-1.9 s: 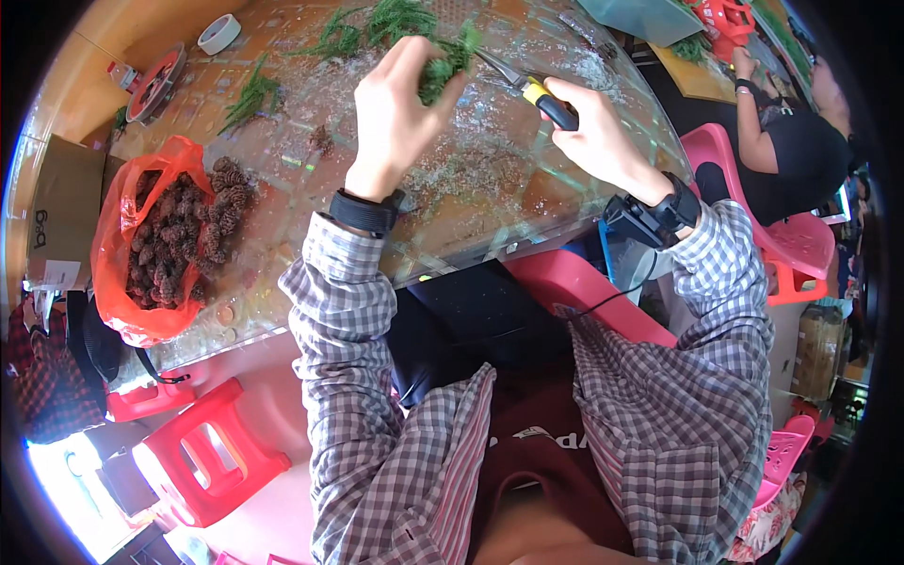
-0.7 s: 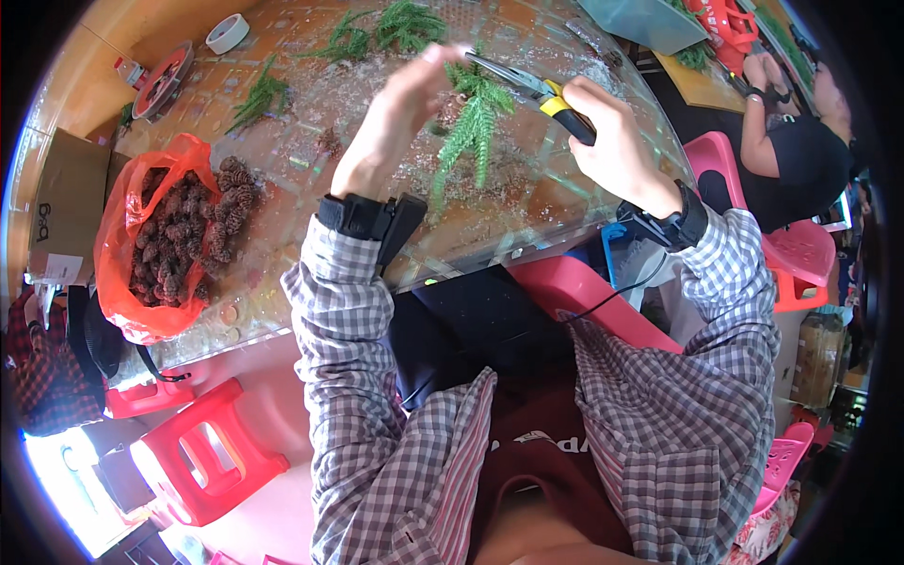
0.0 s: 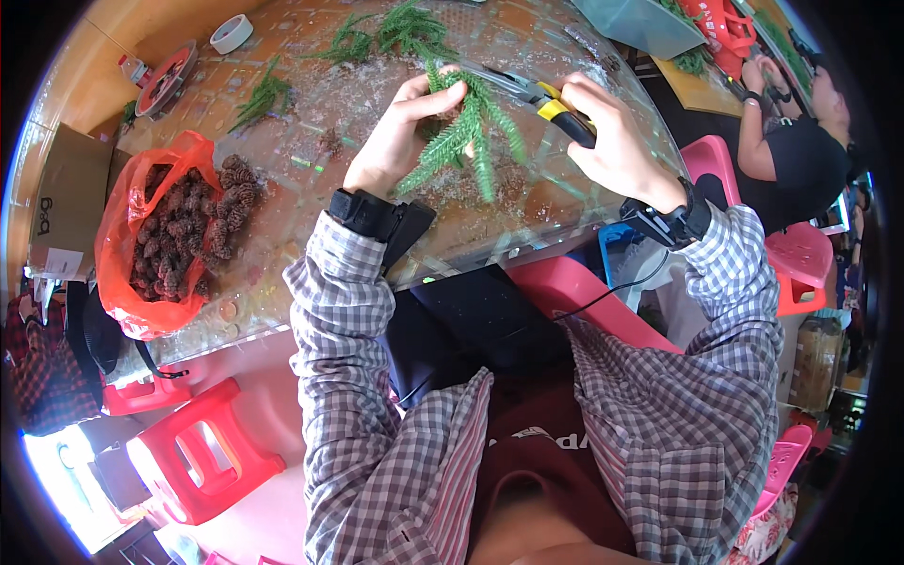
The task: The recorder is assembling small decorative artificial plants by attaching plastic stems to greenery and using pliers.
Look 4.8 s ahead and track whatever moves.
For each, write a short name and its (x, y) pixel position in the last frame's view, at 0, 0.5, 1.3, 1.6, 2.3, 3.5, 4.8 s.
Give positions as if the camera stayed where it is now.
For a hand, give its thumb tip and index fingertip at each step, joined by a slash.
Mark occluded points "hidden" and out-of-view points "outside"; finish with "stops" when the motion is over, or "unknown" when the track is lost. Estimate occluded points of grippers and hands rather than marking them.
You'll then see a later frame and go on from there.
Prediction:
yellow and black needle-nose pliers: (548, 102) (545, 99) (552, 96) (555, 99) (537, 63) (573, 95) outside
green sprig with attached pine cone: (463, 120) (452, 88) (463, 90) (463, 90) (437, 89) (467, 87) hidden
left hand: (455, 76)/(454, 80) (425, 56)/(445, 59) (473, 76)/(449, 74) (468, 74)/(449, 75) (425, 72)/(431, 69) (470, 89)/(458, 67) (337, 83)/(349, 81)
right hand: (577, 131)/(562, 98) (568, 133)/(553, 94) (585, 129)/(577, 107) (588, 133)/(576, 104) (587, 77)/(562, 53) (610, 128)/(588, 90) outside

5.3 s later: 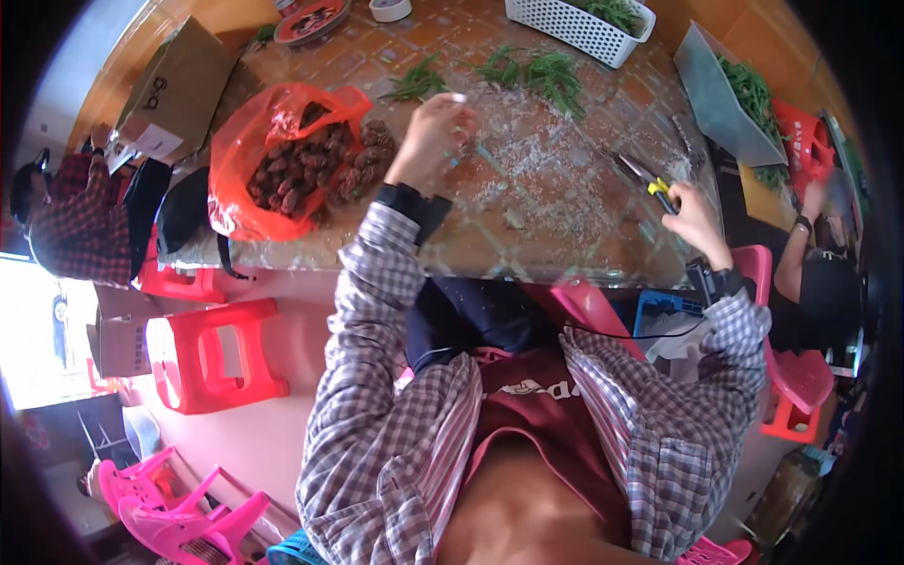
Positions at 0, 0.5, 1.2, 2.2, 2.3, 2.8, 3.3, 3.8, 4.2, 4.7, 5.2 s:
yellow and black needle-nose pliers: (657, 186) (640, 195) (635, 200) hidden hidden (634, 200) (634, 200) (634, 200) (634, 200) (634, 200) hidden
small brown pine cone: (465, 142) (465, 142) hidden (400, 187) (395, 188) (377, 201) (391, 184) (540, 51) (583, 43) (612, 65) (600, 53)
left hand: (452, 103)/(459, 98) (342, 123)/(351, 107) (464, 135)/(470, 116) (392, 196)/(387, 180) (388, 198)/(384, 182) (372, 210)/(368, 196) (384, 193)/(383, 174) (526, 49)/(528, 22) (589, 51)/(592, 26) (612, 84)/(613, 47) (588, 42)/(599, 39)
right hand: (672, 213)/(681, 200) (647, 224)/(658, 215) (639, 219)/(651, 212) (526, 123)/(524, 121) (526, 124)/(525, 121) (528, 115)/(523, 108) (556, 94)/(549, 89) (654, 55)/(659, 46) (676, 81)/(674, 72) (643, 69)/(643, 62) (641, 60)/(643, 52)

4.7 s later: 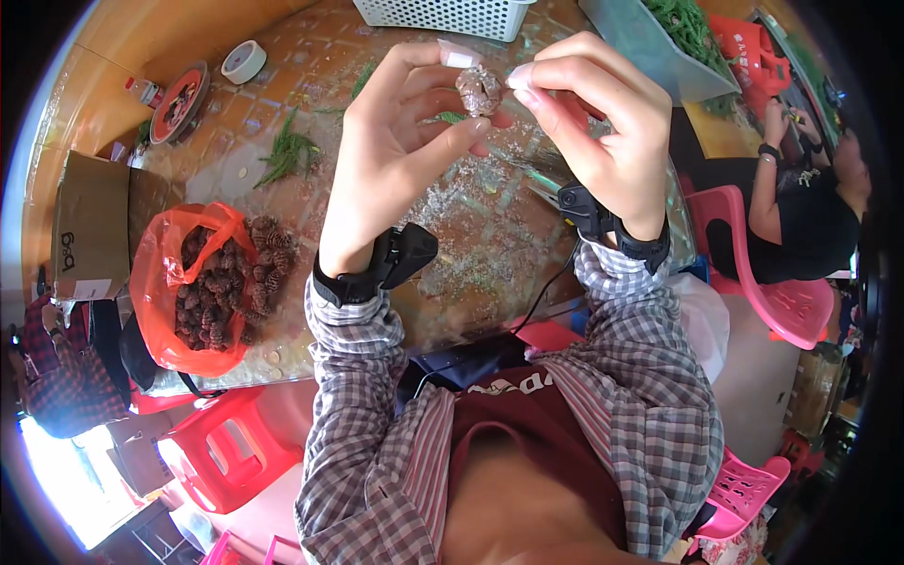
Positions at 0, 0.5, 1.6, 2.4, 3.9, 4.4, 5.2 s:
small brown pine cone: (479, 90) (453, 83) (459, 99) (466, 113) (449, 93) (467, 102) (475, 115)
thin wire stem: hidden (488, 70) (438, 82) (502, 85) (476, 67) (486, 52) (525, 72)
left hand: (484, 129)/(474, 63) (426, 81)/(445, 62) (425, 85)/(457, 59) (439, 124)/(465, 71) (426, 81)/(425, 32) (442, 79)/(453, 28) (456, 83)/(467, 35)
right hand: (528, 88)/(524, 80) (521, 73)/(522, 61) (514, 96)/(515, 76) (546, 72)/(536, 62) (501, 61)/(487, 28) (494, 107)/(452, 70) (504, 109)/(486, 81)

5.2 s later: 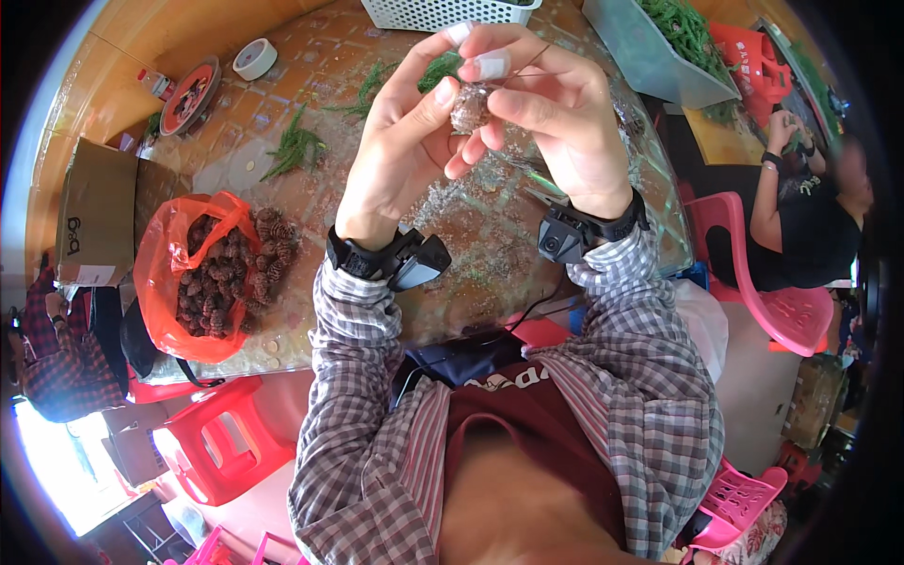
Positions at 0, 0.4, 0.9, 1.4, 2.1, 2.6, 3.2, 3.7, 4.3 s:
small brown pine cone: (470, 107) (473, 116) (467, 97) (460, 120) (561, 35) (614, 39) (570, 51) (495, 40) (508, 54)
thin wire stem: (517, 68) (502, 72) (524, 73) (501, 77) hidden hidden hidden hidden (519, 13)
green artificial pine sprig: (371, 90) (371, 90) (371, 90) (371, 90) (371, 90) (349, 58) (296, 54) (413, 6) (408, 34)
left hand: (453, 77)/(467, 35) (460, 84)/(470, 39) (456, 92)/(414, 28) (468, 100)/(439, 35) (396, 62)/(377, 34) (336, 71)/(324, 41) (284, 74)/(275, 59) (373, 57)/(374, 17) (415, 53)/(373, 16)
right hand: (496, 101)/(480, 75) (502, 105)/(514, 110) (494, 90)/(510, 92) (492, 100)/(521, 105) (601, 9)/(591, 9) (693, 40)/(683, 40) (592, 20)/(597, 31) (506, 55)/(504, 20) (513, 61)/(524, 18)

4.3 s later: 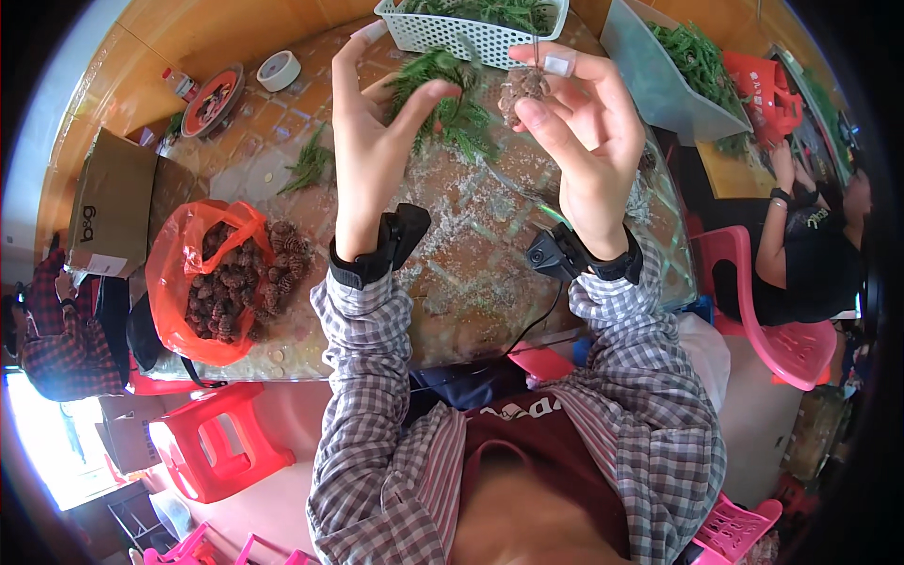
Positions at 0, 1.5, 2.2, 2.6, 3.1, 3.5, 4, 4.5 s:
small brown pine cone: (524, 95) (480, 148) (492, 139) (517, 135) (517, 143) (518, 150) (509, 149) (499, 148)
green artificial pine sprig: (428, 88) (433, 92) (437, 105) (477, 128) (515, 145) (529, 158) (551, 145) (559, 164)
left hand: (437, 86)/(398, 45) (418, 81)/(379, 56) (446, 102)/(389, 69) (514, 150)/(450, 81) (512, 149)/(475, 70) (526, 174)/(487, 74) (518, 163)/(573, 152) (496, 145)/(504, 82)
right hand: (529, 102)/(541, 59) (489, 147)/(496, 117) (492, 138)/(509, 110) (522, 118)/(532, 96) (540, 115)/(544, 87) (540, 131)/(541, 115) (565, 126)/(569, 118) (543, 140)/(550, 117)

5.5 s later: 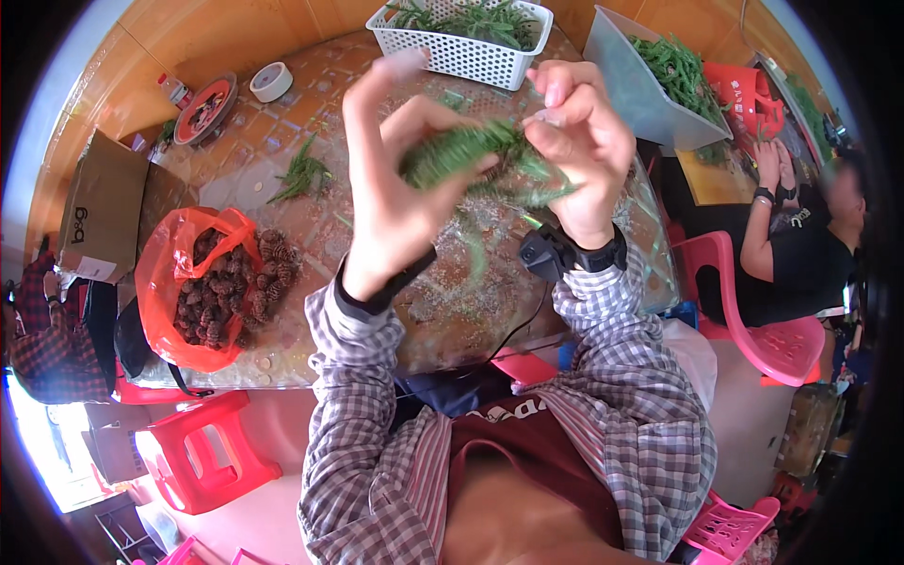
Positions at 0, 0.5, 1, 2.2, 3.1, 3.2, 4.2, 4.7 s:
yellow and black needle-nose pliers: (534, 243) (534, 243) (554, 266) (561, 259) (473, 183) (476, 184) (483, 206) (480, 203)
small brown pine cone: hidden hidden (404, 167) (408, 156) (400, 201) (404, 203) hidden hidden
green artificial pine sprig: (466, 153) (480, 175) (396, 166) (408, 159) (391, 197) (396, 198) (389, 206) (398, 206)
left hand: (486, 149)/(462, 75) (496, 182)/(473, 93) (396, 159)/(396, 153) (397, 154)/(384, 131) (387, 191)/(384, 164) (390, 194)/(388, 166) (373, 202)/(388, 175) (401, 201)/(390, 179)
right hand: (519, 136)/(549, 135) (541, 149)/(561, 142) (542, 268)/(544, 252) (574, 264)/(588, 249) (498, 216)/(483, 183) (500, 216)/(486, 183) (508, 226)/(494, 198) (500, 224)/(506, 210)

